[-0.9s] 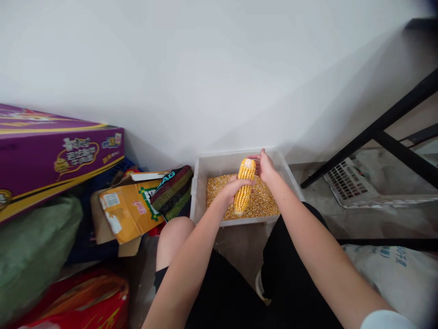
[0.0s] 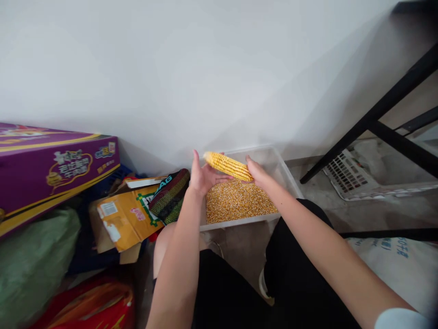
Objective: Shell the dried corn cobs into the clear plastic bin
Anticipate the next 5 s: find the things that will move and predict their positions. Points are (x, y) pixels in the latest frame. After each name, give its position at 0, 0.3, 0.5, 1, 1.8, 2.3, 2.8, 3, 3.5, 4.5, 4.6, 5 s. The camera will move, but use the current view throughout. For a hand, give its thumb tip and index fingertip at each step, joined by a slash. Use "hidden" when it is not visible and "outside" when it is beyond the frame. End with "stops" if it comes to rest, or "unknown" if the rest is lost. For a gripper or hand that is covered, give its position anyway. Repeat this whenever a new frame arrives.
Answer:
dried yellow corn cob: (230, 166) (220, 170) (219, 171) (214, 169) (220, 170) (219, 170) (213, 169) (215, 168) (219, 169) (216, 174) stops
left hand: (203, 152)/(220, 158) (227, 156)/(221, 158) (227, 159)/(222, 162) (216, 158)/(216, 160) (225, 162)/(221, 163) (224, 162)/(219, 164) (215, 160)/(210, 163) (220, 162)/(215, 164) (223, 160)/(219, 162) (216, 165)/(213, 168) (215, 165)/(211, 167) (218, 161)/(214, 163)
right hand: (245, 155)/(238, 165) (227, 163)/(225, 177) (226, 166)/(227, 180) (230, 160)/(228, 174) (228, 167)/(229, 181) (228, 164)/(230, 179) (234, 162)/(232, 166) (226, 165)/(226, 180) (230, 168)/(228, 176) (232, 165)/(228, 176) (232, 164)/(227, 175) (226, 191)/(227, 186)

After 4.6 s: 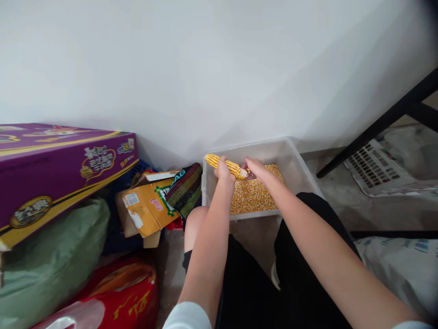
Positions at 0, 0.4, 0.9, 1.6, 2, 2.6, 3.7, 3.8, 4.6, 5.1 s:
dried yellow corn cob: (227, 167) (227, 164) (233, 180) (245, 178) (251, 178) (245, 179) (241, 177) (241, 175) (245, 175) (244, 172)
left hand: (227, 157)/(223, 160) (229, 154)/(225, 156) (241, 186)/(245, 177) (258, 186)/(252, 179) (259, 183)/(253, 175) (255, 183)/(249, 175) (253, 177)/(247, 175) (252, 176)/(245, 175) (253, 181)/(253, 171) (255, 176)/(251, 167)
right hand: (244, 156)/(239, 168) (238, 184)/(239, 179) (250, 187)/(252, 184) (258, 157)/(257, 167) (258, 153)/(259, 165) (255, 156)/(259, 168) (247, 152)/(249, 161) (246, 151)/(248, 160) (256, 165)/(253, 165) (257, 164)/(251, 162)

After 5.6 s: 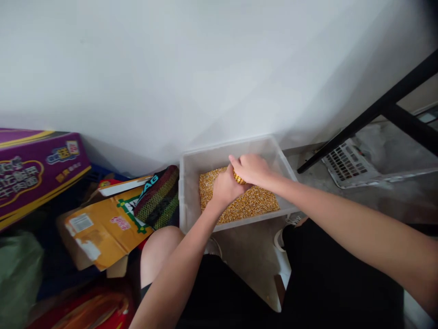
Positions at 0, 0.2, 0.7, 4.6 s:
left hand: (246, 183)/(239, 170) (239, 187)/(235, 177) (239, 182)/(237, 171) (225, 157)/(235, 166)
right hand: (230, 157)/(238, 170) (230, 174)/(236, 178) (232, 155)/(231, 167) (234, 143)/(236, 155)

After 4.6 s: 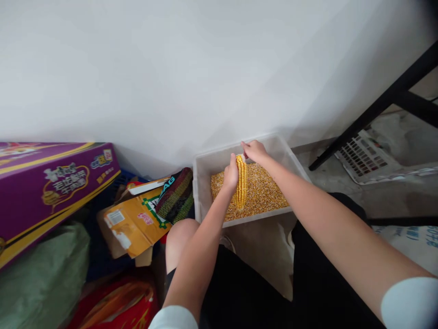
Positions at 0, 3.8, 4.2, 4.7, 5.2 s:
dried yellow corn cob: (240, 181) (247, 174) (252, 174) (252, 174) (253, 170)
left hand: (234, 155)/(243, 164) (256, 175)/(248, 166) (264, 177)/(256, 167) (264, 176)/(260, 168) (262, 173)/(253, 162)

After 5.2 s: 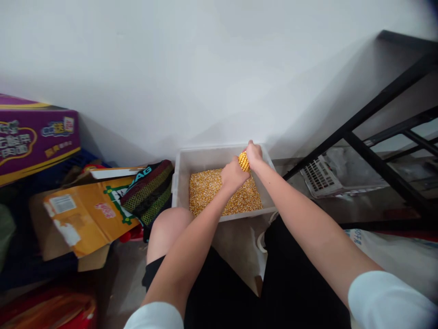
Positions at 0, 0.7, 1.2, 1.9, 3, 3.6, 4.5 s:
dried yellow corn cob: (238, 172) (241, 170) (235, 171) (231, 172) (228, 171) (229, 173) (228, 181)
left hand: (247, 175)/(239, 164) (251, 173)/(242, 158) (246, 173)/(236, 163) (241, 173)/(230, 165) (238, 173)/(229, 164) (242, 173)/(234, 166) (238, 182)/(230, 174)
right hand: (249, 140)/(241, 151) (251, 139)/(245, 149) (241, 150)/(238, 158) (244, 152)/(241, 156) (237, 153)/(232, 156) (235, 154)/(231, 158) (233, 165)/(230, 168)

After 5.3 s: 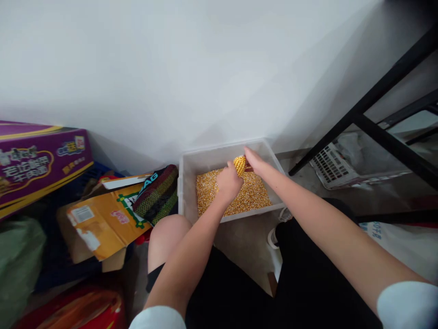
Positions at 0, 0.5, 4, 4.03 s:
left hand: (238, 178)/(233, 168) (246, 180)/(241, 174) (239, 177)/(231, 167) (238, 176)/(230, 166)

